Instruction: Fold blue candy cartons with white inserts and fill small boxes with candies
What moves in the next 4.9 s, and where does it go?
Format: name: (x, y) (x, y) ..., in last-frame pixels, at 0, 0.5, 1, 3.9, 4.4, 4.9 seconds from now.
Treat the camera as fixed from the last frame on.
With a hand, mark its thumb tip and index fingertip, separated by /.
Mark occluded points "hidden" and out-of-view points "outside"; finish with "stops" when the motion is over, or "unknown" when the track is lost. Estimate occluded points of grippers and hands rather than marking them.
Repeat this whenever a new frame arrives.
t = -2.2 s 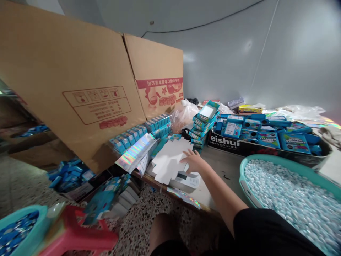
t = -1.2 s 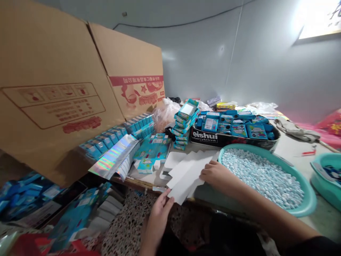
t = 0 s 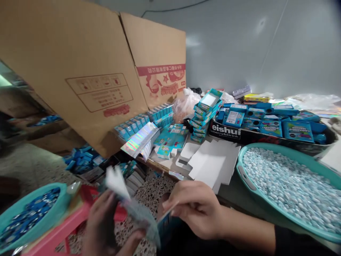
blue candy carton with white inside: (140, 212) (162, 197) (183, 215) outside outside outside
right hand: (173, 209)/(163, 213) (176, 180)/(177, 154) (189, 200)/(185, 210) unknown

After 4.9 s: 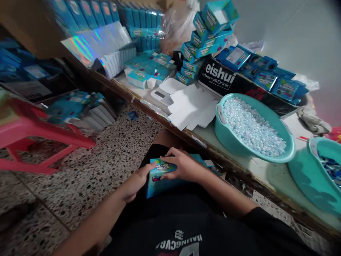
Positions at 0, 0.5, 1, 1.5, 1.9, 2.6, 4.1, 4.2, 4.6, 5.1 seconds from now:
blue candy carton with white inside: (168, 174) (171, 168) (174, 159) (173, 157) (171, 159) (169, 162) (170, 159) (162, 155) (134, 126) (144, 142)
right hand: (161, 179)/(158, 157) (163, 182)/(162, 158) (174, 169)/(169, 146) (173, 165)/(170, 141) (175, 167)/(167, 146) (172, 171)/(167, 148) (172, 170)/(166, 146) (167, 165)/(161, 140) (145, 182)/(138, 140) (146, 172)/(148, 172)

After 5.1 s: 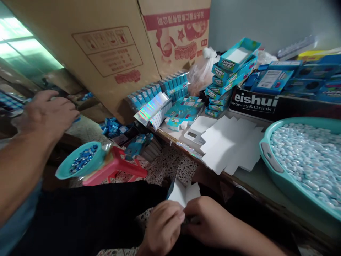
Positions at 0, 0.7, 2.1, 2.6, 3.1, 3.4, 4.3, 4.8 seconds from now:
blue candy carton with white inside: (182, 195) (181, 208) (188, 213) (161, 186) (197, 189) (200, 193) (203, 200) (205, 201)
left hand: (175, 216)/(187, 215) (189, 227)/(172, 184) (207, 251)/(180, 190) (142, 211)/(127, 183) (168, 189)/(175, 192) (177, 202)/(175, 204) (188, 202)/(189, 214) (189, 203)/(191, 208)
right hand: (187, 233)/(189, 234) (185, 217)/(184, 213) (191, 228)/(190, 229) (193, 203)/(185, 193) (214, 204)/(201, 206) (215, 213)/(204, 216) (206, 210)/(206, 217) (204, 222)/(200, 213)

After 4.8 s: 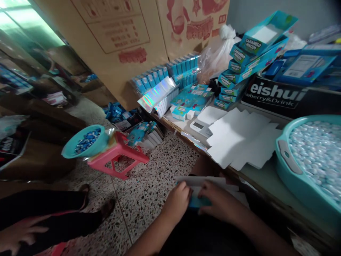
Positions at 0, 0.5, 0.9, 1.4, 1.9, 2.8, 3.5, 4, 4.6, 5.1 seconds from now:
blue candy carton with white inside: (205, 192) (207, 200) (209, 197) (208, 199) (141, 171) (200, 185) (196, 185) (194, 189) (199, 196) (211, 203)
left hand: (189, 192)/(190, 196) (203, 220)/(192, 208) (203, 220)/(194, 212) (204, 221)/(191, 208) (131, 179)/(154, 172) (201, 184)/(197, 190) (206, 203)/(199, 195) (203, 202)/(196, 197) (211, 211)/(200, 207) (213, 220)/(206, 213)
right hand: (203, 211)/(199, 202) (204, 218)/(203, 211) (209, 217)/(207, 214) (207, 211)/(208, 213) unknown

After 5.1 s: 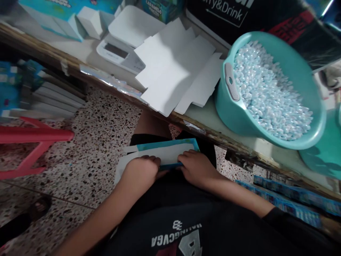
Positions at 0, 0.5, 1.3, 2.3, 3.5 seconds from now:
blue candy carton with white inside: (160, 156) (138, 162) (218, 155) (201, 159) (130, 132)
left hand: (163, 169)/(156, 167) (128, 187)/(109, 132) (193, 150)/(202, 135) (203, 170)/(195, 139) (141, 166)/(87, 116)
right hand: (179, 167)/(180, 165) (187, 178)/(177, 160) (277, 162)/(229, 150) (209, 182)/(197, 148) (153, 166)/(163, 133)

